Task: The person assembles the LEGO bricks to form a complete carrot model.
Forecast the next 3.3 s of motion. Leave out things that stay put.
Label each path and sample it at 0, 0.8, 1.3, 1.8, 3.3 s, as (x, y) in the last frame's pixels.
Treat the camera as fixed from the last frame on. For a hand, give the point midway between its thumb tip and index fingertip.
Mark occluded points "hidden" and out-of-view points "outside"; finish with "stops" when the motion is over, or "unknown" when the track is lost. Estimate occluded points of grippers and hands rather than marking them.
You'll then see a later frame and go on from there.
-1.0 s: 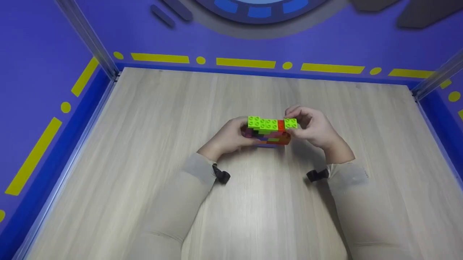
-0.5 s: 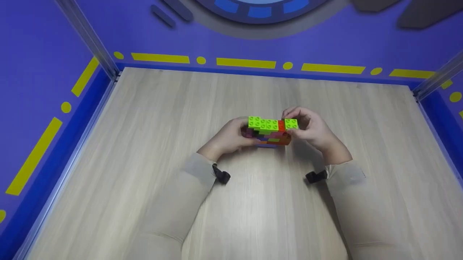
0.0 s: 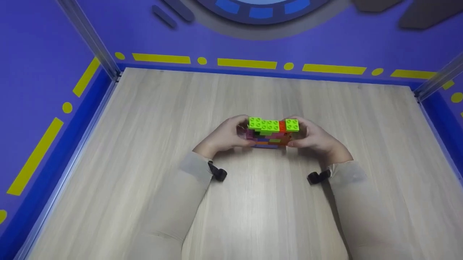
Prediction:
multicolored LEGO carrot model: (271, 133) (270, 124) (268, 114) stops
left hand: (258, 137) (251, 129) (249, 120) stops
right hand: (286, 137) (290, 130) (288, 120) (290, 116) (288, 121)

